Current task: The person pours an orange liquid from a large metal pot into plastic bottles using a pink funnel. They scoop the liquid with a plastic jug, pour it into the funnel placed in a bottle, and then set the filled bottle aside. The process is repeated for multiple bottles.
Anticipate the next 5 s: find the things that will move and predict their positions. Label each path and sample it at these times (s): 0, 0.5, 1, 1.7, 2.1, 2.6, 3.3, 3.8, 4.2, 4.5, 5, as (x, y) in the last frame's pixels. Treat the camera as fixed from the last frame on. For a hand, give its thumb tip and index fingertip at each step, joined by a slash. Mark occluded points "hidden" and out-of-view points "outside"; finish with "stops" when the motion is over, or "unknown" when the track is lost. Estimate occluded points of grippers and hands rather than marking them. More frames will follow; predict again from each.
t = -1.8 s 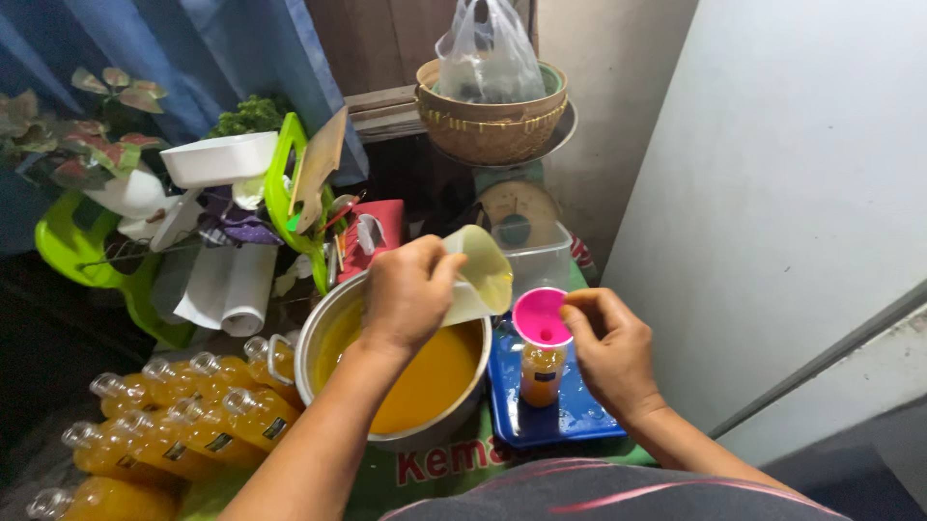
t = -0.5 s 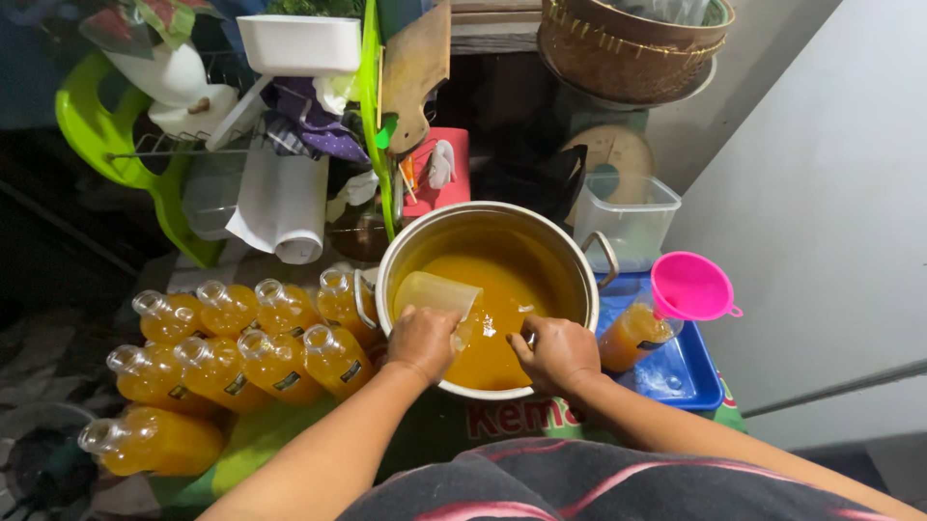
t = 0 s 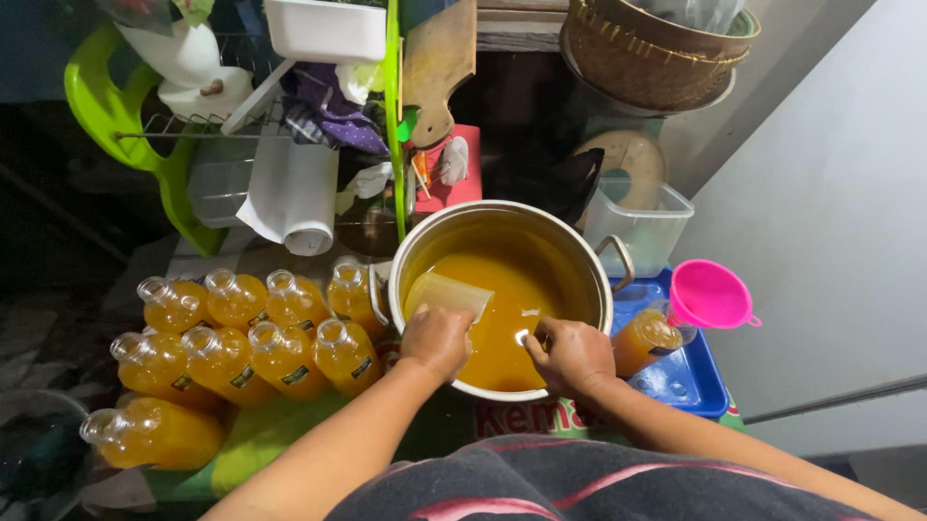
translucent plastic measuring jug: (448, 301) (450, 307) (494, 314) (625, 254) (663, 247) (692, 241) (718, 235) stops
left hand: (464, 332)/(473, 324) (466, 331)/(472, 325) (477, 297)/(472, 299) (607, 206)/(598, 222) (667, 197)/(644, 207) (723, 192)/(691, 191) (760, 193)/(725, 189) (765, 193)/(733, 190) stops
right hand: (525, 336)/(539, 341) (526, 335)/(542, 339) (537, 337)/(546, 342) (759, 304)/(743, 320) (742, 310)/(735, 329) (749, 306)/(743, 324) stops

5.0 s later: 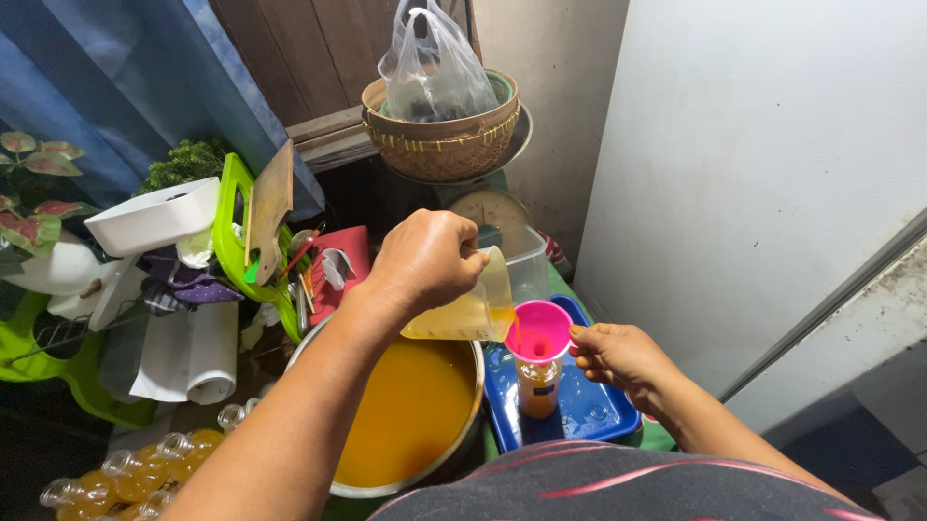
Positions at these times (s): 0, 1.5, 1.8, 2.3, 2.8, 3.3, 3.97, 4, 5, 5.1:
translucent plastic measuring jug: (463, 300) (464, 306) (464, 306) (466, 311) (473, 311) (480, 313) (492, 310) (492, 310) (361, 396) (350, 411)
pink funnel: (537, 331) (537, 331) (536, 331) (538, 330) (539, 332) (540, 330) (543, 329) (543, 329) (518, 345) (518, 345)
left hand: (480, 258)/(464, 261) (480, 261)/(467, 265) (481, 264)/(468, 267) (481, 268)/(469, 272) (487, 270)/(476, 273) (497, 278)/(488, 276) (520, 287)/(505, 288) (520, 287)/(506, 289) (322, 373)/(322, 381) (321, 398)/(319, 400)
right hand: (573, 331)/(575, 348) (572, 333)/(573, 349) (572, 332)/(573, 348) (571, 331)/(572, 349) (572, 333)/(574, 352) (573, 331)/(575, 350) (575, 331)/(578, 350) (575, 331)/(579, 350) (447, 428)/(451, 416) (429, 443)/(434, 429)

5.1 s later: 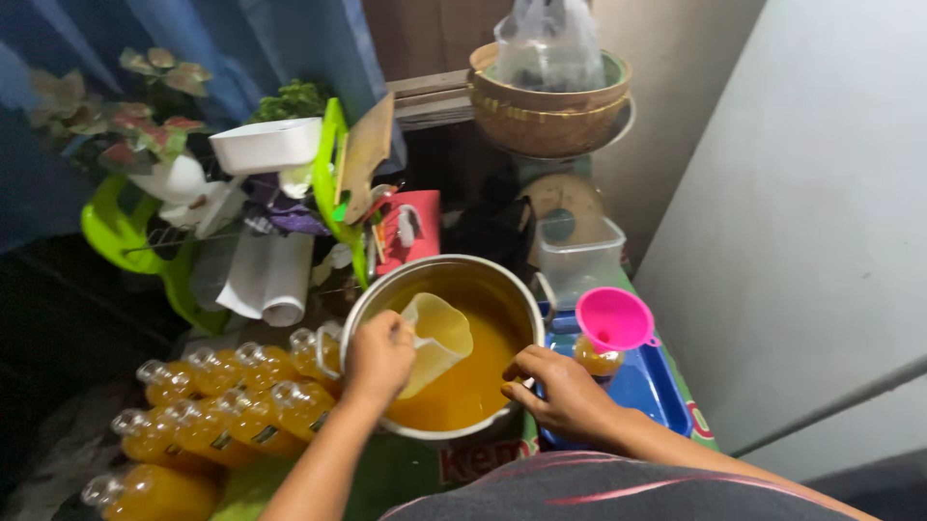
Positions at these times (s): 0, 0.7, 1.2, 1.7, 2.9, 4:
translucent plastic measuring jug: (432, 343) (417, 350) (417, 369) (447, 337) (562, 277) (589, 273)
pink funnel: (614, 318) (614, 318) (614, 318) (614, 318) (632, 317) (634, 314)
left hand: (409, 324)/(405, 326) (433, 377)/(438, 376) (429, 371)/(432, 368) (424, 316)/(425, 323) (564, 239)/(556, 243) (599, 236)/(596, 243)
right hand: (507, 390)/(512, 378) (486, 394)/(497, 397) (484, 392)/(494, 393) (486, 385)/(491, 378) (676, 333)/(673, 331) (674, 331)/(670, 327)

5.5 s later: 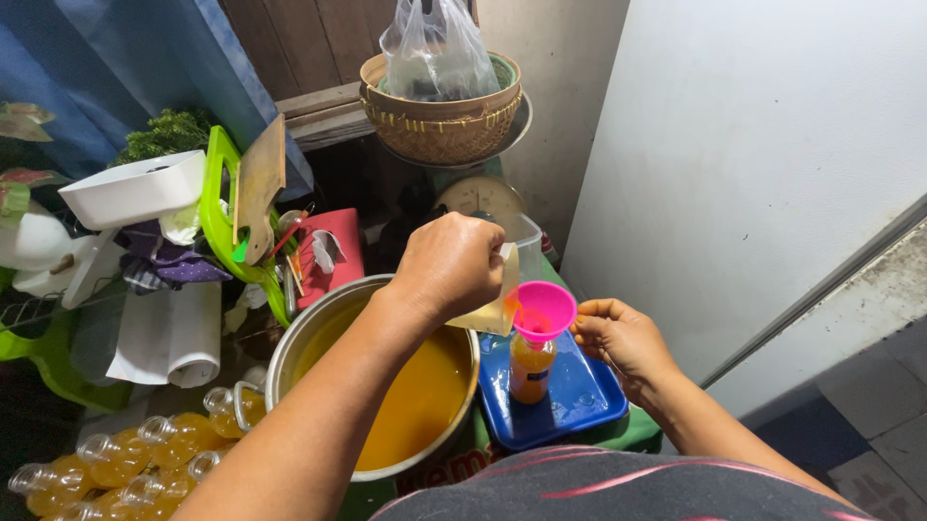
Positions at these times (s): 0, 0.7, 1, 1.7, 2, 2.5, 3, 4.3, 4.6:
translucent plastic measuring jug: (485, 294) (484, 292) (485, 291) (486, 290) (486, 290) (496, 285) (495, 278) (572, 214) (585, 311)
left hand: (492, 257)/(489, 262) (497, 256)/(494, 259) (500, 257)/(493, 260) (498, 261)/(496, 262) (500, 262)/(497, 262) (522, 271)/(513, 271) (485, 255)/(474, 260) (488, 426)/(477, 403) (487, 459)/(479, 419)
right hand: (581, 321)/(577, 311) (580, 320)/(577, 314) (580, 320)/(577, 314) (578, 321)/(576, 315) (577, 322)/(576, 316) (578, 323)/(577, 318) (575, 323)/(574, 322) (598, 254)/(589, 263) (604, 333)/(598, 340)

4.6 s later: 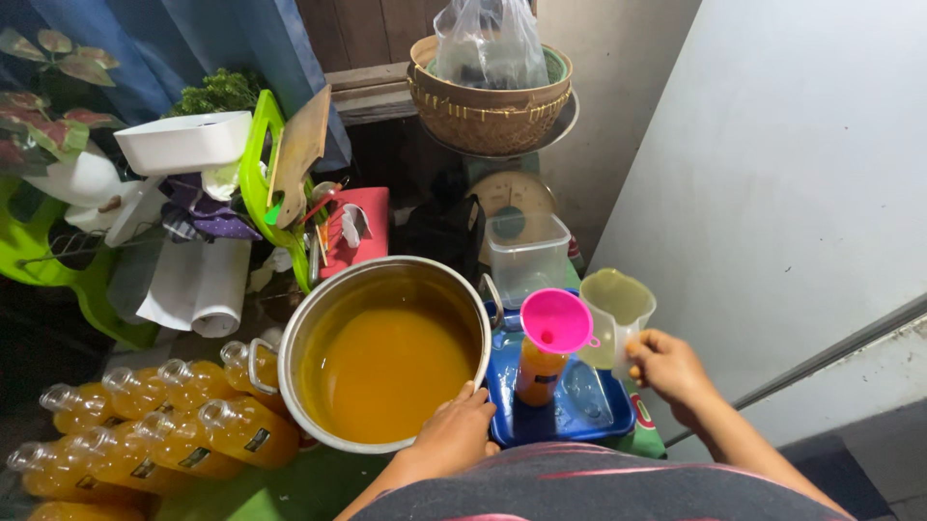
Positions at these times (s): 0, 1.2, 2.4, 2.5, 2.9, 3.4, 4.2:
translucent plastic measuring jug: (613, 318) (587, 351) (587, 351) (587, 351) (587, 351) (587, 351) hidden
pink funnel: (556, 321) (570, 308) hidden hidden hidden (579, 374) hidden
clear plastic bottle of orange drink: (539, 373) (539, 373) (542, 368) (539, 370) (542, 375) (498, 384) outside
left hand: (495, 451)/(491, 411) (489, 465)/(500, 453) (485, 465)/(494, 455) (480, 462)/(494, 453) (494, 475)/(502, 438) (500, 449)/(471, 383) outside/(117, 515)
right hand: (628, 343)/(622, 350) (603, 311)/(600, 307) (542, 357)/(547, 317) (535, 356)/(542, 322) (540, 353)/(549, 332) (497, 347)/(493, 308) (103, 488)/(113, 442)

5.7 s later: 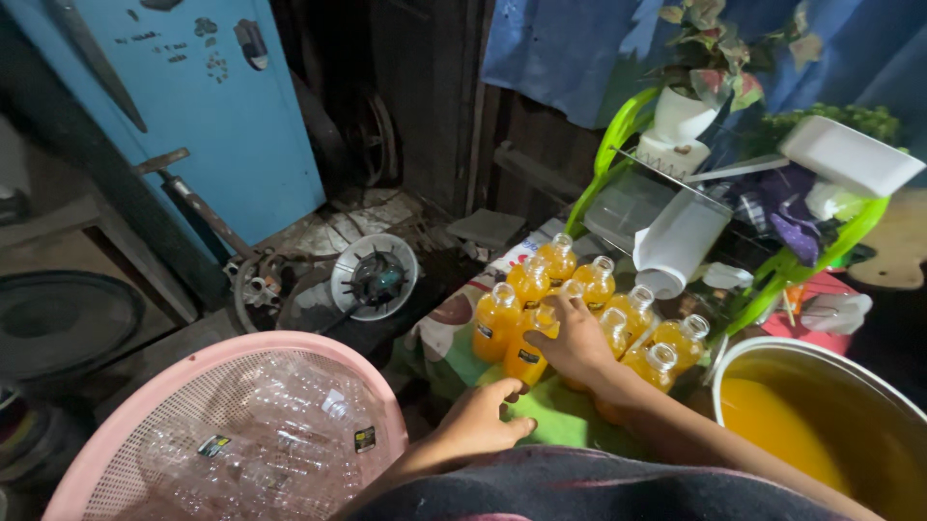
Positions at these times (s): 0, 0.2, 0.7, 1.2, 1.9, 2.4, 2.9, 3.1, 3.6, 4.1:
clear plastic bottle of orange drink: (532, 344) (542, 361) stops
left hand: (532, 424)/(523, 390) (533, 435)/(525, 404) (552, 457)/(539, 386) (560, 511)/(552, 437) outside/(465, 518) outside outside outside outside/(270, 518) outside/(286, 516)
right hand: (529, 338)/(547, 300) (535, 350)/(569, 294) (563, 406)/(592, 365) (567, 467)/(570, 439) outside/(475, 508) outside outside outside outside outside

